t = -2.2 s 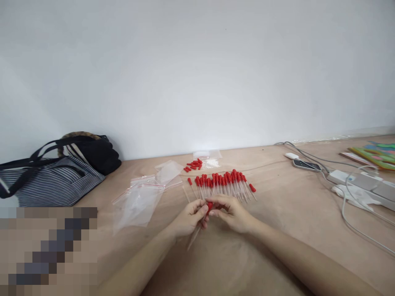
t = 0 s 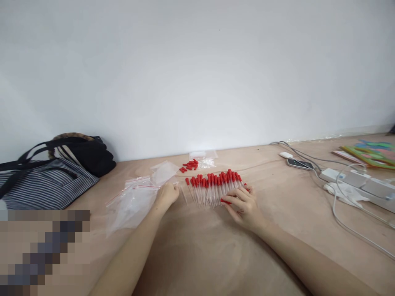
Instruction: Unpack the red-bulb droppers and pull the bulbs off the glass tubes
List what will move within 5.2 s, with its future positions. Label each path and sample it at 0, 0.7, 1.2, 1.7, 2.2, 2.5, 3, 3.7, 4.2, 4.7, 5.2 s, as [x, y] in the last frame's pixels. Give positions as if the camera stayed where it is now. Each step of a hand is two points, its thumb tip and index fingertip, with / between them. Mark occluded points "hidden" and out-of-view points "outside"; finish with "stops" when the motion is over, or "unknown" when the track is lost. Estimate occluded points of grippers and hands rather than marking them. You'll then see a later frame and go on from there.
red rubber bulb: [224, 201] [219, 207] [205, 216] [173, 195] [180, 196] stops
red rubber bulb: [248, 187] [248, 187] [248, 187] [248, 187] [249, 186] [248, 186] [209, 205] [170, 199] stops
red rubber bulb: [188, 181] [188, 181] [188, 181] [188, 181] [188, 181] [188, 181] [188, 181] [188, 181] [188, 179] [196, 194] [211, 220]
clear glass dropper tube: [191, 193] [191, 193] [191, 193] [191, 193] [191, 193] [191, 193] [191, 193] [191, 193] [188, 193] [194, 204] [204, 223]
left hand: [178, 188]/[177, 194] [182, 188]/[181, 198] [199, 214]/[202, 215] [174, 197]/[175, 197] [172, 200]/[176, 196] [175, 199]/[178, 196] [201, 210]/[203, 202] [170, 198]/[169, 199] [190, 180]/[186, 181] unknown
right hand: [226, 203]/[223, 202] [217, 210]/[219, 206] [207, 220]/[215, 219] [244, 181]/[245, 183] [245, 190]/[252, 196] [245, 188]/[252, 192] [214, 205]/[215, 204] [228, 207]/[228, 209] [228, 206]/[229, 208] [223, 206]/[219, 198] [217, 215]/[210, 216]

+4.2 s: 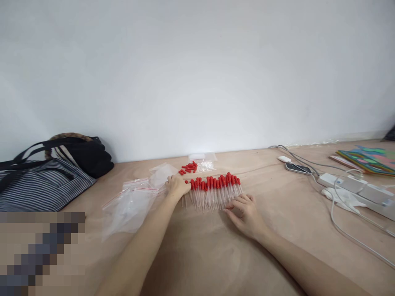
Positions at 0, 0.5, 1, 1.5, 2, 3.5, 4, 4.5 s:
red rubber bulb: [187, 182] [195, 196] [210, 224] [212, 224] [217, 210] [194, 217] [172, 203] [170, 206]
clear glass dropper tube: [187, 196] [193, 207] [204, 227] [205, 228] [185, 201] stops
right hand: [228, 209]/[228, 212] [223, 210]/[219, 201] [216, 220]/[210, 220] [219, 221]/[215, 223] [224, 208]/[221, 210] [211, 232]/[214, 229] [216, 225]/[217, 223] [218, 223]/[219, 224]

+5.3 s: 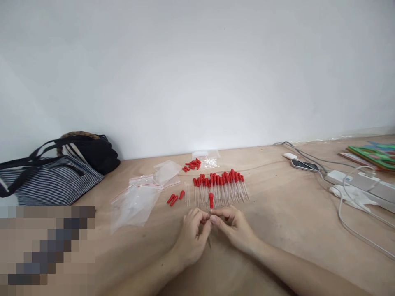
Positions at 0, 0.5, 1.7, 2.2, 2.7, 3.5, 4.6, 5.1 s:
red rubber bulb: [211, 200] [207, 216] [177, 200] [174, 205] [176, 205] stops
clear glass dropper tube: [210, 225] [214, 215] [210, 199] [189, 196] [186, 199] [190, 196] hidden hidden
red rubber bulb: hidden hidden hidden hidden hidden hidden [210, 189] [212, 220]
clear glass dropper tube: hidden hidden hidden hidden hidden hidden [205, 201] [206, 221]
left hand: [210, 219]/[210, 228] [203, 221]/[207, 211] [175, 202]/[179, 199] [175, 205]/[175, 203] [178, 207]/[182, 193] [184, 204]/[183, 193] [205, 198]/[204, 203] [203, 223]/[203, 227]
right hand: [212, 218]/[209, 217] [218, 216]/[213, 214] [213, 201]/[209, 203] [188, 190]/[190, 190] [188, 188]/[191, 189] [235, 206]/[232, 209] [230, 211]/[227, 207] [212, 223]/[209, 217]

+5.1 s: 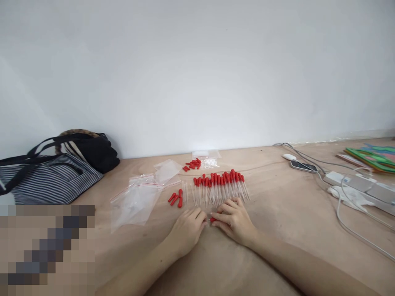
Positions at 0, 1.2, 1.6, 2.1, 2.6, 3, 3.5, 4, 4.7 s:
red rubber bulb: [213, 220] [220, 214] [193, 201] [173, 203] [158, 217] [145, 222] [149, 219] [154, 216] [167, 203]
clear glass dropper tube: [207, 220] [188, 202] [172, 187] [172, 185] [184, 188] [186, 185] hidden hidden hidden
red rubber bulb: hidden hidden hidden hidden hidden hidden hidden [209, 183] [208, 197]
clear glass dropper tube: hidden hidden hidden hidden hidden hidden hidden [209, 196] [213, 213]
left hand: [204, 222]/[204, 226] [183, 209]/[191, 207] [164, 197]/[169, 192] [162, 197]/[167, 191] [186, 195]/[190, 193] [188, 194]/[190, 194] [170, 210]/[171, 209] [156, 217]/[159, 216] [209, 213]/[213, 215]
right hand: [213, 223]/[210, 216] [222, 214]/[217, 214] [198, 202]/[193, 200] [172, 207]/[177, 202] [221, 206]/[220, 208] [231, 205]/[230, 209] [229, 202]/[227, 204] [210, 189]/[215, 191] [214, 214]/[220, 226]

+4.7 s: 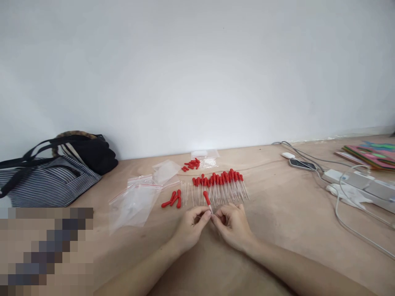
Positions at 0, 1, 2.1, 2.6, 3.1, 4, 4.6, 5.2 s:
red rubber bulb: [207, 197] [212, 218] [217, 215] [190, 205] [197, 208] [222, 192] [250, 184] [248, 188]
clear glass dropper tube: [212, 213] [205, 218] [182, 200] [170, 187] [190, 185] [190, 194] hidden hidden
left hand: [208, 214]/[212, 215] [203, 217]/[204, 222] [180, 200]/[182, 203] [166, 193]/[168, 193] [188, 189]/[190, 187] [188, 208]/[190, 208] [200, 189]/[197, 191] [198, 188]/[197, 193]
right hand: [213, 214]/[219, 226] [213, 218]/[211, 217] [219, 216]/[215, 215] [198, 207]/[190, 204] [202, 210]/[197, 207] [225, 194]/[225, 195] [252, 183]/[252, 186] [243, 186]/[241, 188]

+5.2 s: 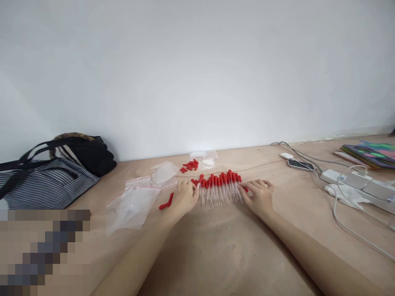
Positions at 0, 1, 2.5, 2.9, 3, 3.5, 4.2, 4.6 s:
red rubber bulb: [196, 183] [210, 220] [252, 183] [250, 187] stops
clear glass dropper tube: [200, 196] [204, 220] [168, 188] [185, 190] [188, 190] hidden hidden hidden
glass dropper with red bulb: hidden hidden hidden hidden [196, 190] [195, 189] [191, 195] [202, 215]
left hand: [196, 190]/[195, 194] [199, 218]/[199, 224] [163, 195]/[164, 200] [182, 191]/[183, 187] [186, 190]/[187, 187] [191, 188]/[191, 190] [194, 196]/[193, 203] [192, 216]/[195, 224]
right hand: [241, 187]/[239, 189] [211, 218]/[211, 220] [253, 182]/[255, 185] [249, 185]/[252, 189] [249, 184]/[251, 188] [249, 181]/[251, 186] [223, 203]/[221, 198] [208, 223]/[208, 211]

